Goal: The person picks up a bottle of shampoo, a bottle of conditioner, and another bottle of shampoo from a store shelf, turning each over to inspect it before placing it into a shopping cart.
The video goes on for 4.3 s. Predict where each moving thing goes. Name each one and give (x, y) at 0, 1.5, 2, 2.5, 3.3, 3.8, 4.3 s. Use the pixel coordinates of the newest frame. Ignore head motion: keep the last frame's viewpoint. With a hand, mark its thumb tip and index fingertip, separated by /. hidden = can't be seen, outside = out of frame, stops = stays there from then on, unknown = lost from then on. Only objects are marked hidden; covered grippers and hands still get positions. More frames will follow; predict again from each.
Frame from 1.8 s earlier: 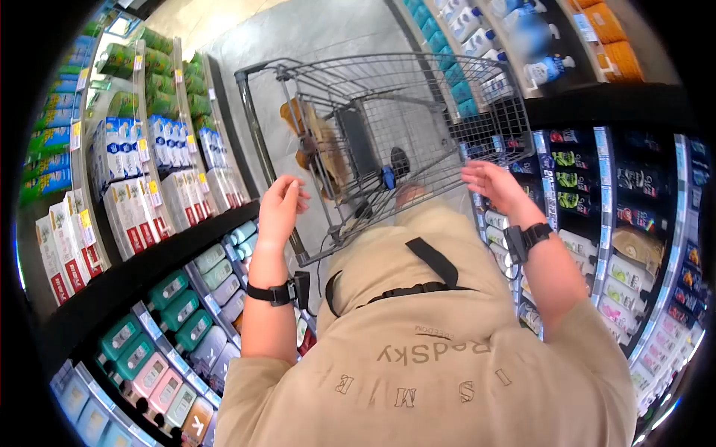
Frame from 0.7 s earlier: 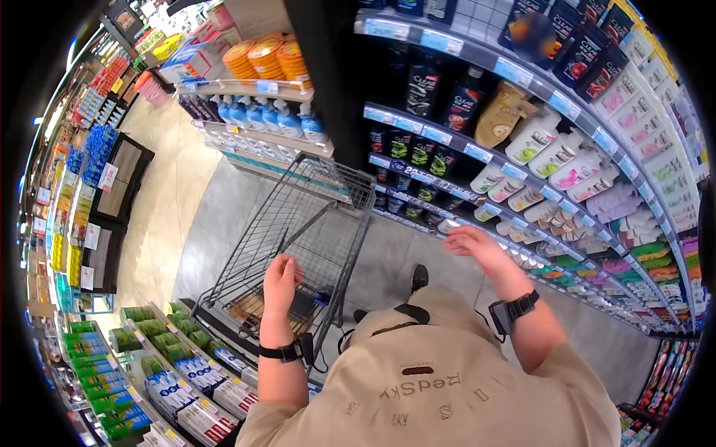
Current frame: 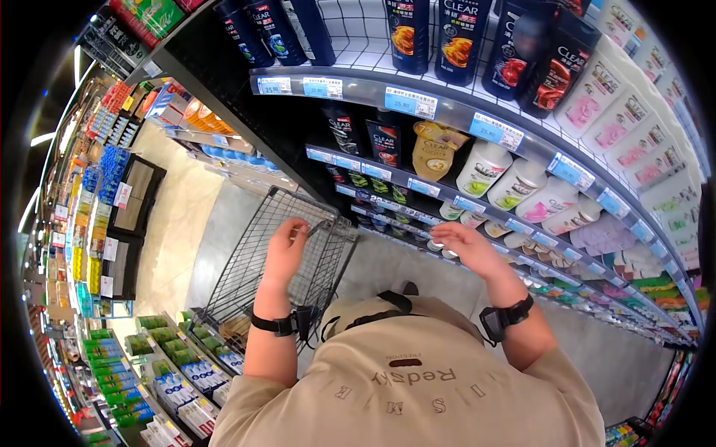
dark CLEAR bottle with blue pump: (345, 131) (340, 135) (334, 154) (341, 233) (279, 315) (240, 365) (236, 371)
left hand: (304, 226)/(306, 223) (336, 133)/(333, 108) (335, 159)/(335, 133) (353, 243)/(339, 206) (250, 331)/(242, 308) (204, 374)/(198, 360) (204, 384)/(208, 380)
right hand: (444, 240)/(434, 228) (346, 162)/(358, 118) (360, 179)/(357, 132) (371, 248)/(357, 216) (311, 332)/(293, 315) (257, 370)/(249, 357) (232, 365)/(235, 353)

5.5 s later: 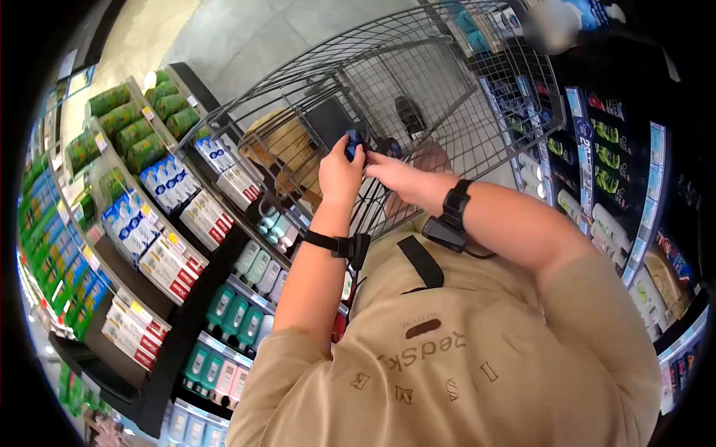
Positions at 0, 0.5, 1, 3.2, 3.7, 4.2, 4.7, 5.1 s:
dark CLEAR bottle with blue pump: (367, 151) (378, 137) (376, 136) stops
left hand: (360, 143)/(346, 136) (376, 143)/(363, 143) (374, 148)/(360, 142) outside unknown
right hand: (362, 168)/(360, 150) (385, 161)/(384, 150) (391, 160)/(388, 152) (520, 284)/(517, 271) unknown

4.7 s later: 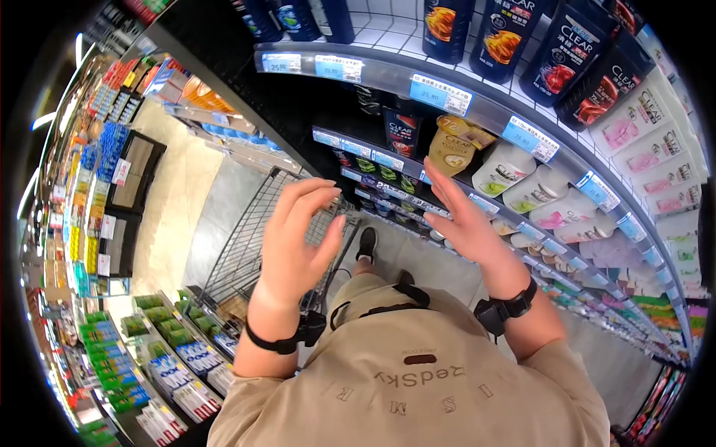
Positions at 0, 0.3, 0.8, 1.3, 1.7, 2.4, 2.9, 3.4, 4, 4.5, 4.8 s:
blue and red CLEAR bottle with silver pump: (402, 131) (402, 131) (399, 137) (396, 145) (369, 167) (331, 276) (281, 323) (243, 375) (236, 360) (247, 307) (276, 292)
left hand: (335, 218)/(335, 190) (364, 154)/(360, 122) (402, 129)/(402, 111) (398, 155)/(399, 115) (376, 187)/(359, 140) (288, 287)/(287, 265) (217, 360)/(222, 346) (198, 381)/(210, 387) (199, 366)/(206, 377) (214, 322)/(219, 333) (247, 299)/(246, 314)
right hand: (428, 215)/(430, 161) (427, 190)/(435, 134) (413, 167)/(429, 120) (416, 179)/(424, 136) (399, 207)/(405, 153) (359, 299)/(348, 278) (288, 345)/(284, 330) (246, 381)/(247, 364) (234, 360)/(233, 347) (241, 292)/(245, 289) (274, 268)/(278, 270)

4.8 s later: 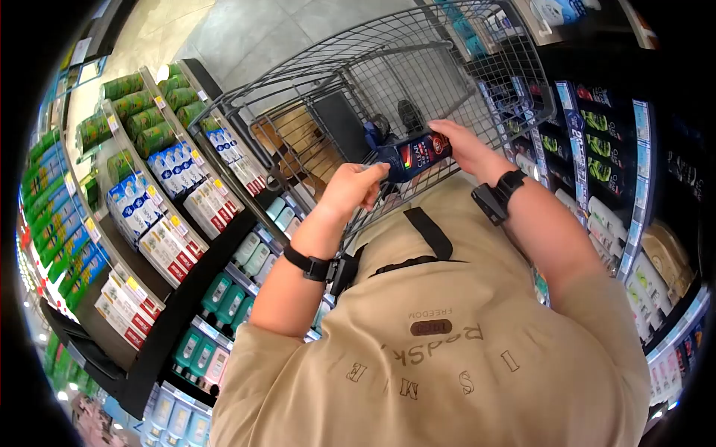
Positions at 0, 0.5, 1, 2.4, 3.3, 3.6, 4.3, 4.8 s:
blue and red CLEAR bottle with silver pump: (412, 155) (401, 144) (403, 138) (398, 147) (398, 147) (398, 147) hidden hidden
left hand: (386, 161)/(373, 188) (413, 150)/(401, 163) (413, 145)/(405, 155) (311, 166)/(312, 168) (280, 230)/(290, 230) (305, 216)/(315, 218) (581, 227)/(577, 224) (611, 262)/(613, 256)
right hand: (432, 121)/(425, 121) (412, 141)/(410, 136) (411, 145)/(409, 144) (430, 137)/(425, 133) (514, 241)/(509, 227) (544, 259)/(541, 245) (604, 314)/(609, 303) (614, 321)/(626, 308)

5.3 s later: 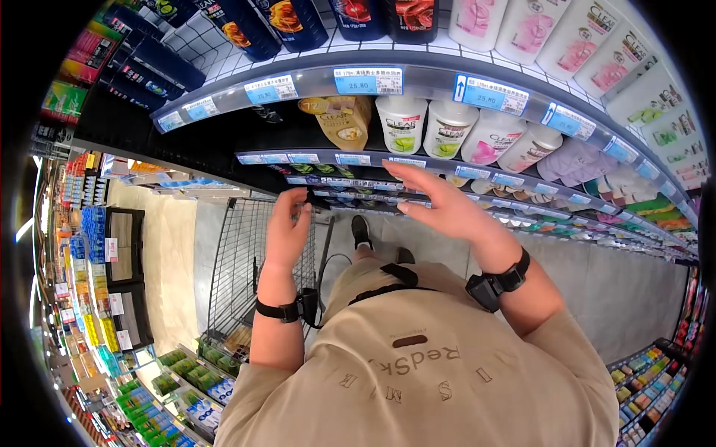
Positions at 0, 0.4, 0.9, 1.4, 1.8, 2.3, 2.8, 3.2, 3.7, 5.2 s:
gold CLEAR pump bottle: (342, 121) (342, 121) (342, 121) (327, 132) (334, 156) (344, 259) (309, 309) (258, 346) (226, 383) (233, 347)
left hand: (307, 205)/(304, 191) (313, 147)/(305, 122) (322, 134)/(318, 109) (336, 147)/(336, 125) (338, 168)/(339, 129) (342, 266)/(343, 228) (303, 340)/(286, 298) (245, 374)/(226, 343) (191, 414)/(196, 379) (222, 374)/(226, 368)
right hand: (404, 206)/(388, 162) (379, 184)/(371, 129) (360, 159)/(362, 109) (368, 174)/(358, 115) (378, 202)/(363, 138) (370, 261)/(339, 219) (339, 308)/(307, 287) (294, 357)/(281, 343) (232, 377)/(238, 372) (213, 327)/(222, 330)

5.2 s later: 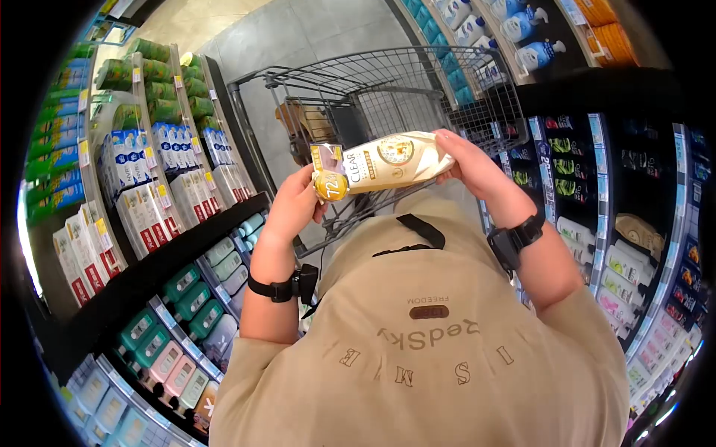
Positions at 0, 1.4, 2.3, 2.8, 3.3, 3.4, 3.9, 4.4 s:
gold CLEAR pump bottle: (386, 163) (394, 138) (391, 139) stops
left hand: (322, 174)/(336, 171) (390, 143)/(380, 153) (390, 141)/(380, 151) (350, 143)/(347, 149) (290, 192)/(295, 194) (286, 198)/(292, 199) (308, 184)/(314, 188) (389, 170)/(391, 176)
right hand: (439, 132)/(422, 140) (404, 148)/(397, 146) (412, 147)/(406, 149) (432, 142)/(424, 141) (458, 162)/(447, 155) (466, 176)/(456, 168) (497, 225)/(490, 215) (527, 284)/(524, 272)

